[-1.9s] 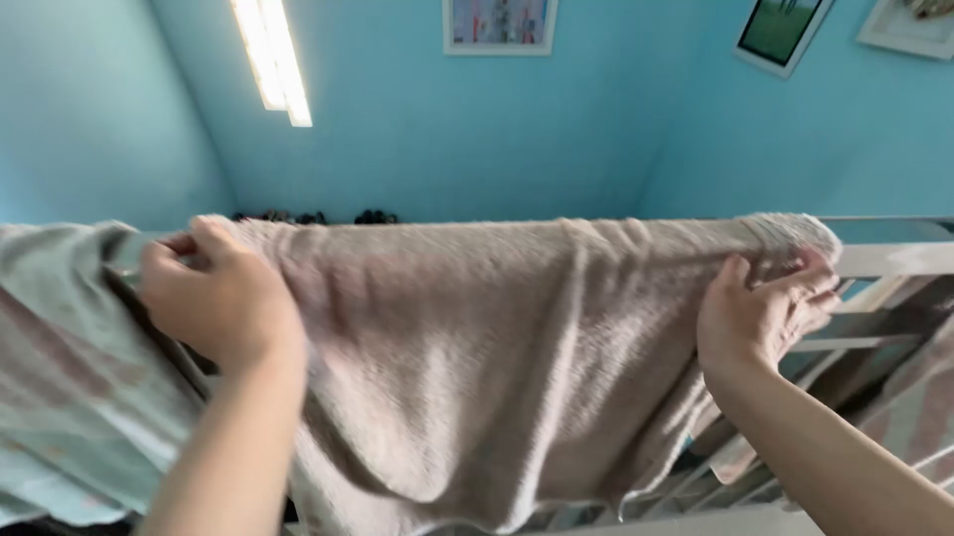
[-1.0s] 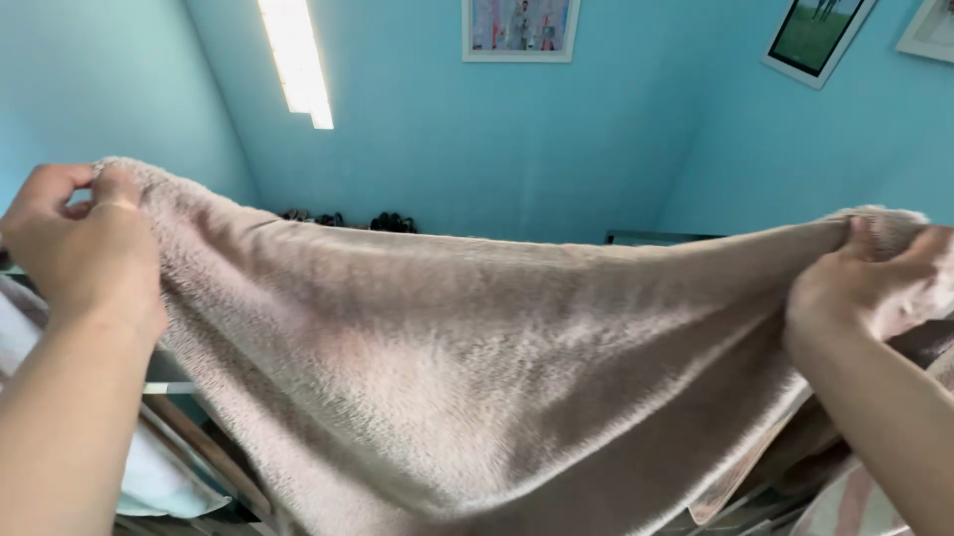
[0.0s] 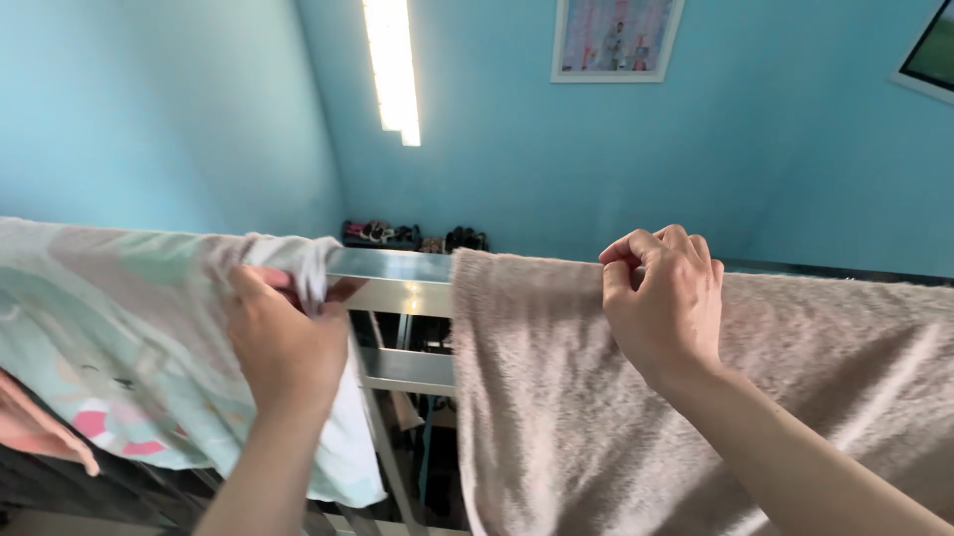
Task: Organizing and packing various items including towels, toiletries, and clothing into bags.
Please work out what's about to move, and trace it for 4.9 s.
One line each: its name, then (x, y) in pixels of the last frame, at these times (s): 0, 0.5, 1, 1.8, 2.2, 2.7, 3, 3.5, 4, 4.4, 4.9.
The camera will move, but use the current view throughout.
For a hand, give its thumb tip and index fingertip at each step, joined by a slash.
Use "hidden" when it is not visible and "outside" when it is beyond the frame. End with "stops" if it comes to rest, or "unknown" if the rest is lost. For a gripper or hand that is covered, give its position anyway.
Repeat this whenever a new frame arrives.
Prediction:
beige towel: (730, 409) (812, 425) stops
pastel bunny-print towel: (171, 350) (258, 351) (334, 366) stops
left hand: (348, 288)/(270, 281) (469, 236)/(457, 241) (706, 304)/(676, 325) outside outside outside outside (724, 407)/(693, 368) outside outside unknown
right hand: (616, 258)/(610, 268) (600, 264)/(588, 270) (698, 308)/(692, 291) outside outside outside outside (830, 386)/(813, 375) (631, 492)/(575, 494) outside unknown

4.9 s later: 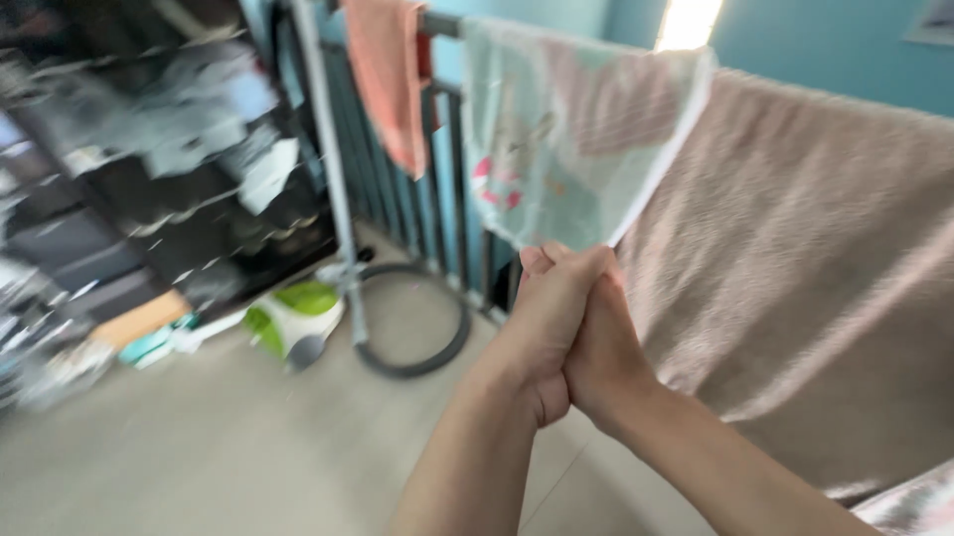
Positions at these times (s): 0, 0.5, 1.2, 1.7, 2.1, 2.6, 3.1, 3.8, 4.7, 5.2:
left hand: (609, 263)/(604, 281) (233, 415)/(248, 441) outside outside outside outside unknown
right hand: (555, 252)/(543, 286) (115, 412)/(165, 474) outside outside outside outside unknown

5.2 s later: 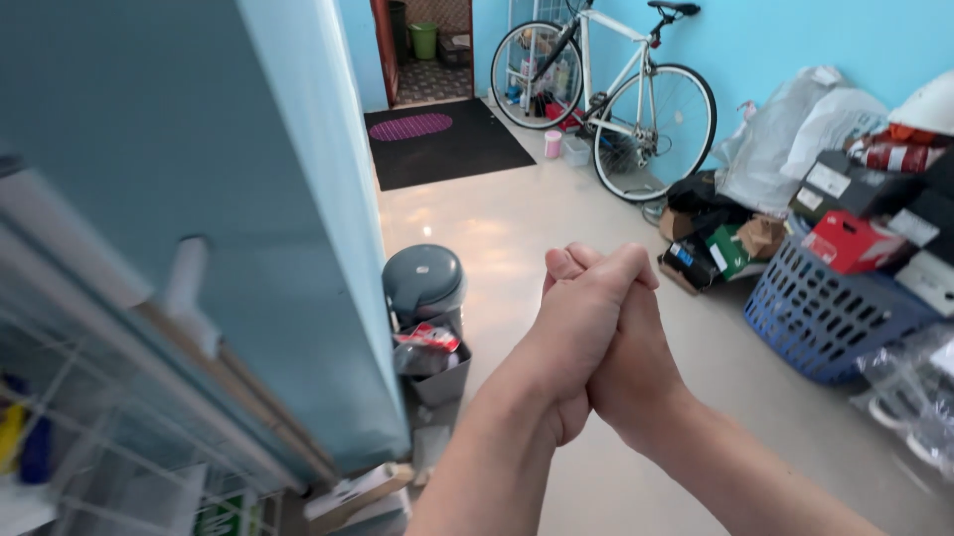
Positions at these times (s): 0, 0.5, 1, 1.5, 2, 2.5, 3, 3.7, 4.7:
left hand: (644, 265)/(632, 291) (383, 470)/(403, 454) outside unknown
right hand: (559, 257)/(560, 298) (285, 429)/(300, 491) outside outside unknown

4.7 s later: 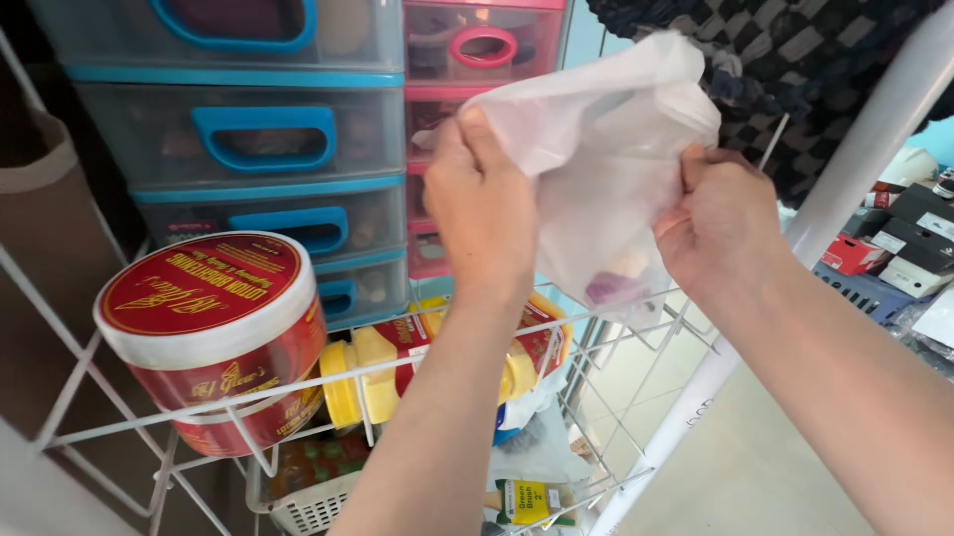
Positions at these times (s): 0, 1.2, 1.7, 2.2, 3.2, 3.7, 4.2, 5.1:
translucent white plastic bag: (604, 171) (611, 156) (652, 171) (640, 162) (606, 181) (596, 197) (595, 196) (594, 187)
left hand: (468, 108)/(494, 128) (526, 105)/(519, 77) (629, 219)/(568, 186) (589, 146)/(540, 134) (631, 206)/(604, 222) (611, 278)/(586, 252) (597, 266)/(593, 237) (592, 253)/(572, 220)
right hand: (682, 151)/(679, 137) (664, 173)/(626, 162) (698, 147)/(682, 161) (700, 190)/(806, 131) (652, 200)/(647, 174) (633, 251)/(672, 188) (612, 211)/(578, 211) (584, 212)/(563, 207)

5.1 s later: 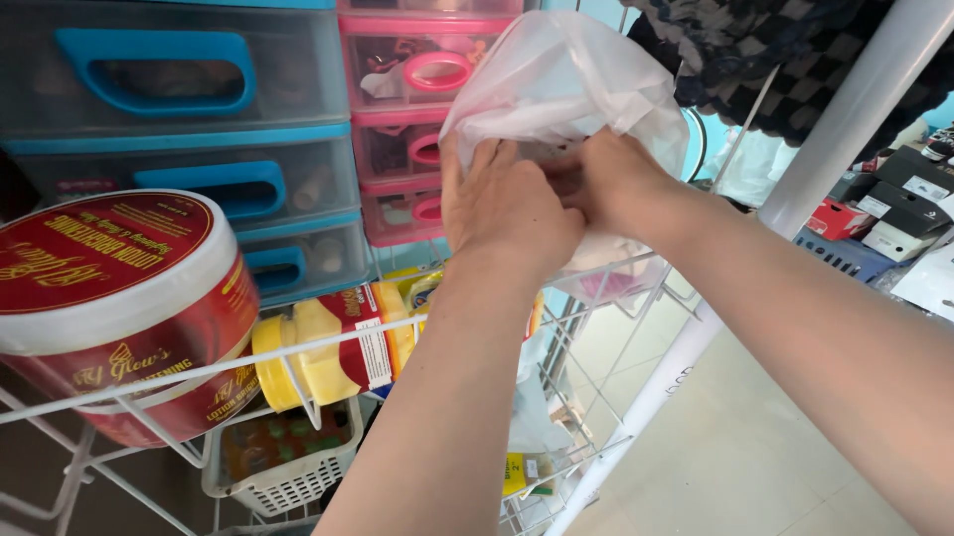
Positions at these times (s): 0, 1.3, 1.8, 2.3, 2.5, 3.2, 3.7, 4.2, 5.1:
translucent white plastic bag: (574, 149) (594, 185) (586, 185) (582, 186) (589, 183) (595, 172) (618, 162) (611, 171) (610, 176)
pink cosmetic tube in clear wrapping: hidden (620, 146) (612, 156) (594, 163) (577, 174) (609, 179) (658, 100) (637, 120) (622, 159)
left hand: (568, 221)/(547, 185) (584, 247)/(572, 248) (576, 260)/(583, 237) (590, 268)/(618, 261) (615, 254)/(590, 244) (589, 212)/(575, 208) (595, 237)/(577, 140) (576, 250)/(571, 241) (579, 237)/(575, 244)
right hand: (562, 176)/(540, 172) (627, 104)/(611, 102) (630, 92)/(608, 103) (605, 135)/(598, 123) (606, 229)/(566, 189) (614, 237)/(621, 212) (633, 149)/(676, 127) (616, 159)/(653, 154) (621, 185)/(662, 181)

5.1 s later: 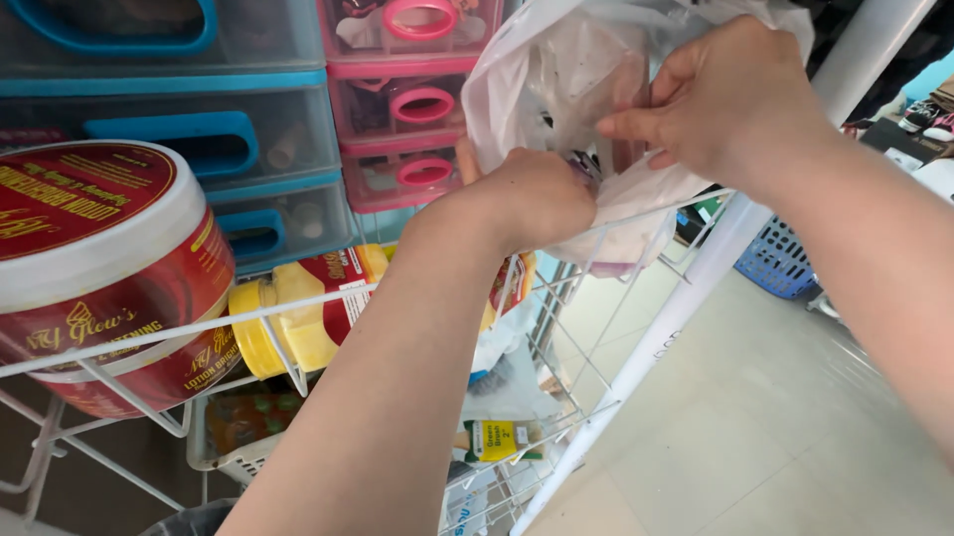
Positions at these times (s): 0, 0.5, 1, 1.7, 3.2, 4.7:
translucent white plastic bag: (604, 134) (608, 129) (601, 131) (605, 126) (607, 154) (607, 147)
clear bottle with silver cap: hidden hidden hidden (574, 137) (591, 119) (604, 102)
left hand: (572, 198)/(567, 207) (575, 207)/(573, 210) (575, 217)/(568, 199) (526, 178)/(493, 155) (542, 201)/(496, 161) (552, 202)/(471, 92)
right hand: (615, 143)/(657, 138) (604, 180)/(585, 184) (589, 214)/(600, 191) (569, 143)/(590, 150) (633, 44)/(641, 97) (634, 58)/(654, 61)

